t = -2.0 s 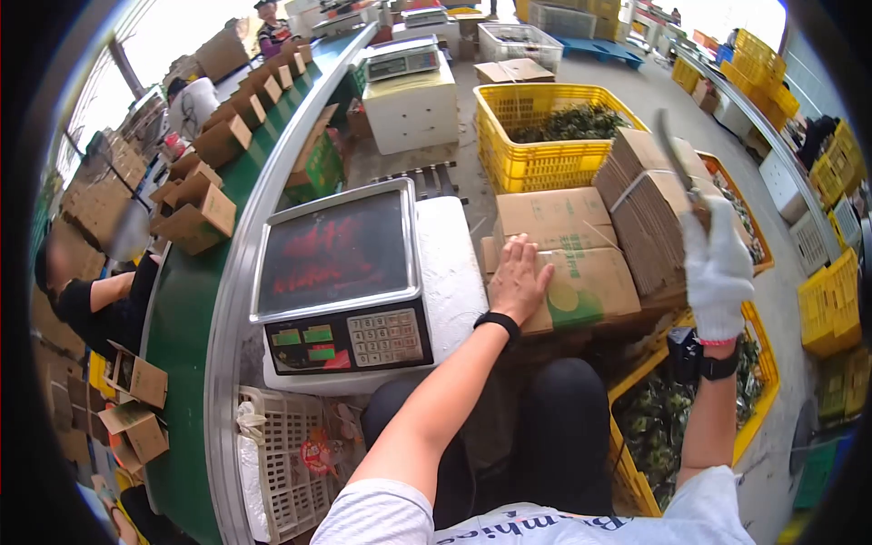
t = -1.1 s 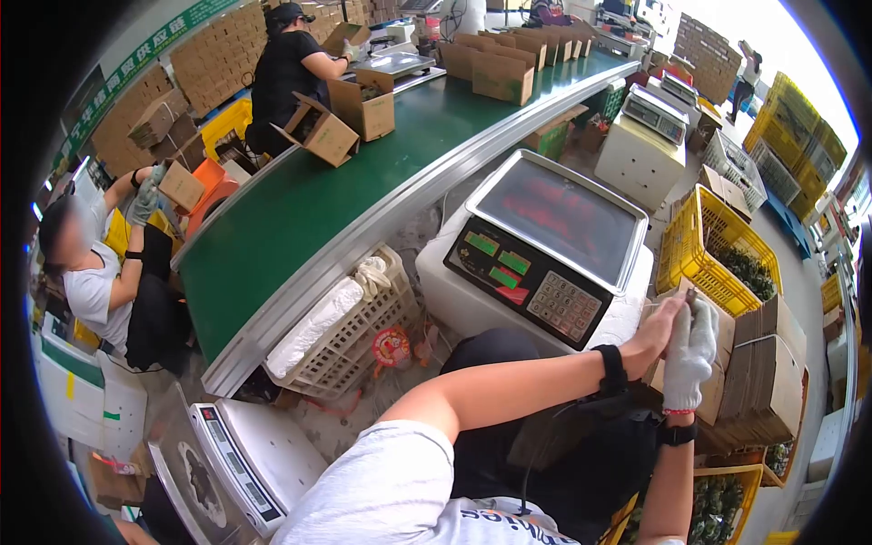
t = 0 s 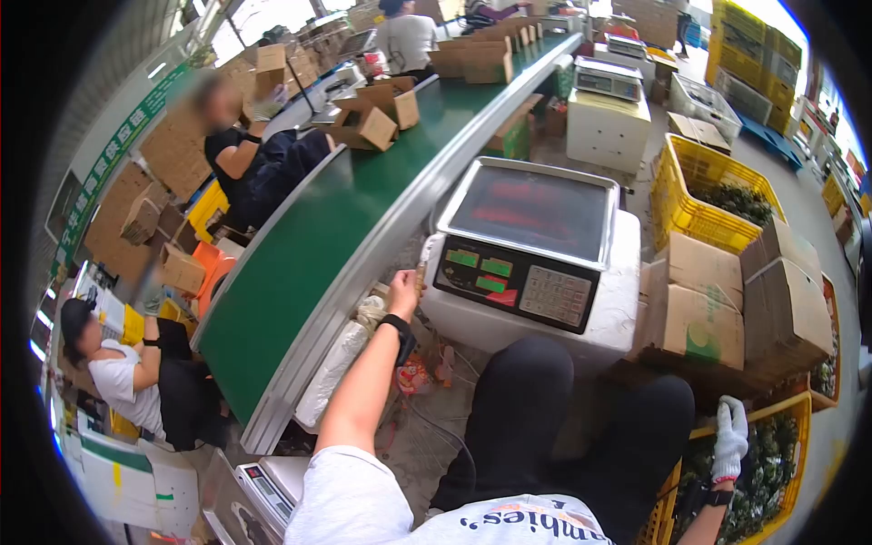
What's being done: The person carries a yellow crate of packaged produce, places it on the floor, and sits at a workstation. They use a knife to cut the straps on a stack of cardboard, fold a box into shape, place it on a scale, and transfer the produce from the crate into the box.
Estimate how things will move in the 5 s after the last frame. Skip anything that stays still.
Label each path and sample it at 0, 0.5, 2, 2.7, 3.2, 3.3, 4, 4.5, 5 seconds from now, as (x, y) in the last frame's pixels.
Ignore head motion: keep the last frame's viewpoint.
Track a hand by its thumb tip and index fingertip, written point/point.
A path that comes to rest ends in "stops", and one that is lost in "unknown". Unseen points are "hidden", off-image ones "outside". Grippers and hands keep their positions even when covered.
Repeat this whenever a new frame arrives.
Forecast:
wooden-handled knife: (420, 277) (424, 253) (424, 269) stops
left hand: (412, 268)/(418, 273) (429, 262)/(423, 263) (417, 257)/(411, 262) (428, 230)/(438, 229) (283, 136)/(297, 138) (401, 209)/(409, 203) unknown
right hand: (725, 408)/(723, 404) (710, 399)/(709, 393) (710, 425)/(709, 420) (716, 478)/(725, 473) (733, 416)/(755, 392) (720, 387)/(748, 346) unknown

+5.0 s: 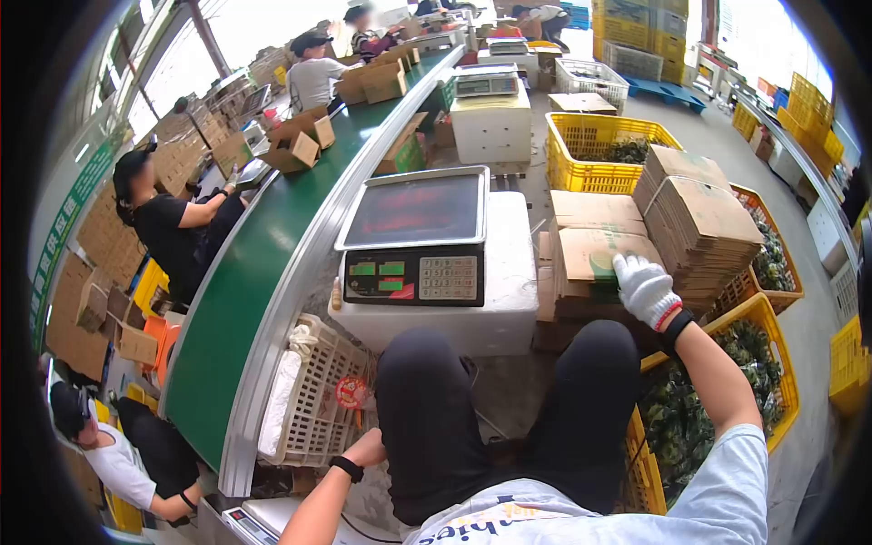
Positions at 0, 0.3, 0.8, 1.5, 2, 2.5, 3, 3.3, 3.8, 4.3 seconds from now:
cardboard box with green lime print: (604, 237) (604, 237) (604, 251) (610, 168) (596, 233) (606, 226) stops
thin white strap: (608, 241) (640, 259) hidden hidden hidden hidden hidden hidden hidden hidden
left hand: (395, 439)/(400, 428) (386, 296)/(388, 310) (582, 263)/(574, 271) (538, 201)/(543, 156) (552, 204)/(558, 199) (560, 194)/(556, 191) (595, 188)/(595, 184) (591, 162)/(585, 185) (595, 169)/(592, 164) (607, 193)/(599, 158)
right hand: (625, 281)/(623, 264) (628, 300)/(624, 279) (628, 301)/(647, 261) (653, 197)/(675, 169) (657, 179)/(665, 185) (669, 208)/(676, 197) (651, 203)/(669, 190) (653, 189)/(656, 184) (661, 221)/(655, 206) (646, 218)/(648, 200)

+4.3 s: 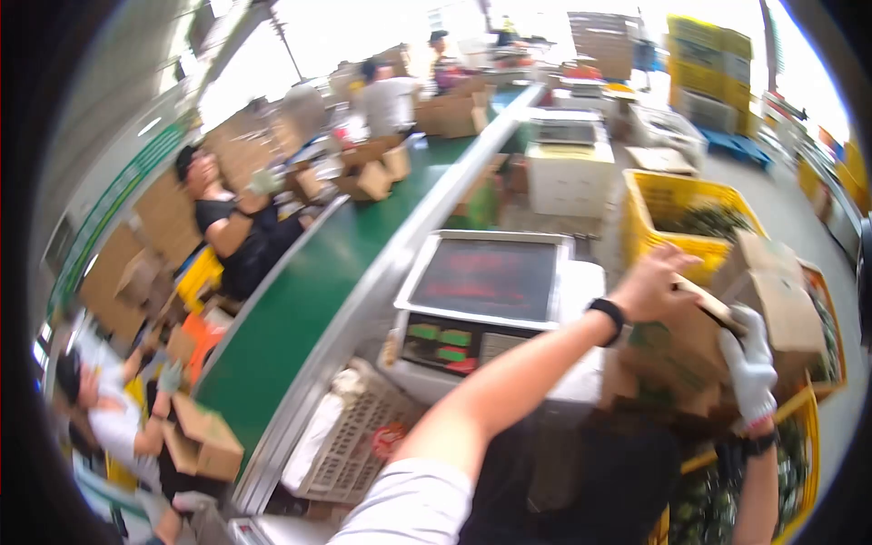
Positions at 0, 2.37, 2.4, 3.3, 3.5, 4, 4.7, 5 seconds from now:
cardboard box with green lime print: (685, 331) (751, 470) (750, 469) (738, 481) (739, 481) (736, 492) stops
handful of wrapped limes: hidden hidden hidden hidden hidden hidden (758, 509) (743, 520)
left hand: (696, 302)/(694, 259) (752, 461)/(750, 395) (753, 460)/(748, 396) (760, 460)/(732, 432) (760, 461)/(733, 438) (751, 468)/(726, 461) (749, 482)/(717, 462) (743, 485)/(714, 464)
right hand: (730, 336)/(735, 314) (732, 538)/(744, 535) (733, 541)/(744, 540) (744, 530)/(742, 525) (718, 525)/(741, 497) (753, 516)/(752, 501) (743, 504)/(754, 498) (746, 518)/(742, 510)

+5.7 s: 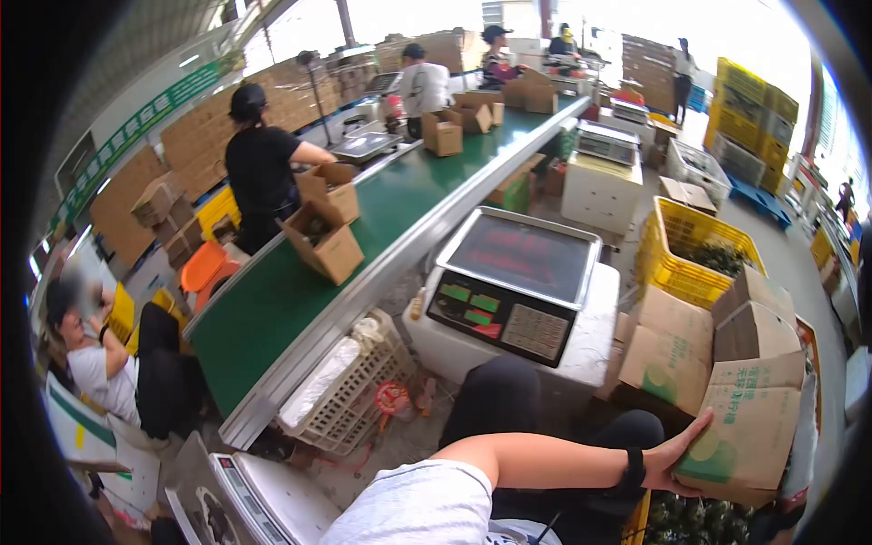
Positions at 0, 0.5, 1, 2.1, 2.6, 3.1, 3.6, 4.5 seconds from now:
cardboard box with green lime print: (743, 426) (546, 227) (527, 230) stops
handful of wrapped limes: hidden hidden hidden (706, 493) (717, 496) (601, 171) hidden hidden
left hand: (705, 409)/(721, 447) (517, 249)/(562, 251) (554, 266)/(589, 283) (599, 285)/(610, 301) (597, 288)/(607, 302) (607, 298)/(611, 313) (576, 272)/(590, 285) (462, 188)/(466, 198)
right hand: (777, 456)/(772, 438) (566, 210)/(567, 182) (557, 230)/(546, 211) (697, 491)/(716, 493) (717, 491)/(721, 495) (592, 175)/(594, 161) (603, 187)/(601, 173) (574, 225)/(584, 198)

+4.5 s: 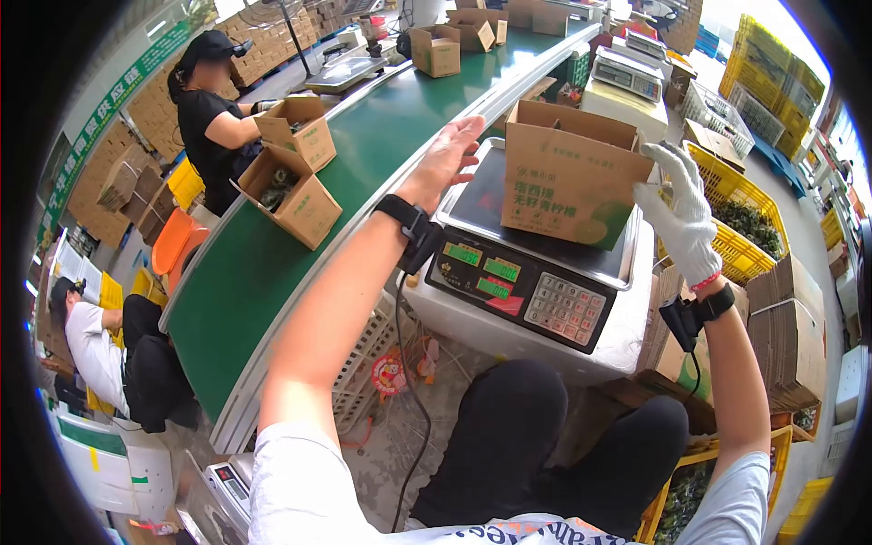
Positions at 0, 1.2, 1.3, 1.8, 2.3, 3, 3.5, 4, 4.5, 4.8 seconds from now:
wrapped green lime: hidden hidden hidden hidden hidden hidden hidden hidden (589, 167) (649, 187)
left hand: (477, 119)/(479, 132) (522, 169)/(518, 143) (527, 158)/(514, 127) (532, 149)/(520, 136) (511, 112)/(501, 119) (473, 138)/(465, 142) (561, 177)/(553, 138) (567, 203)/(565, 193) (570, 192)/(571, 178) (569, 188)/(569, 174)
right hand: (643, 189)/(656, 150) (582, 199)/(567, 186) (578, 204)/(559, 192) (579, 185)/(570, 177) (650, 120)/(641, 115) (700, 200)/(696, 186) (677, 166)/(658, 148) (626, 174)/(622, 171) (583, 176)/(590, 164) (585, 186)/(587, 166)

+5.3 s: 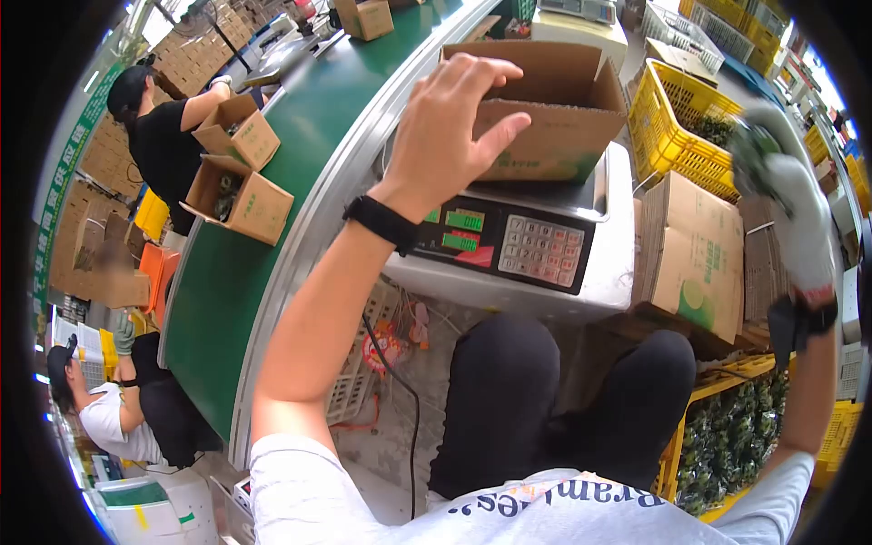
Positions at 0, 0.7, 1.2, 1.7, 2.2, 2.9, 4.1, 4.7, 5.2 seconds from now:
cardboard box with green lime print: (538, 114) (538, 114) (538, 114) (538, 114) (538, 114) (538, 114) (524, 107) (528, 112) (288, 116)
wrapped green lime: hidden hidden (696, 435) (704, 418) (750, 396) hidden hidden hidden hidden
left hand: (524, 118)/(511, 78) (541, 112)/(530, 96) (608, 350)/(613, 327) (612, 353)/(617, 327) (616, 346)/(615, 320) (595, 351)/(587, 321) (478, 98)/(472, 84) (474, 98)/(480, 113) (243, 151)/(273, 159)
right hand: (776, 156)/(745, 118) (750, 437)/(752, 427) (700, 453)/(722, 437) (697, 423)/(709, 419) (760, 410)/(759, 398) (689, 109)/(674, 90) (588, 126)/(580, 105) (600, 113)/(593, 101) (673, 198)/(671, 165)

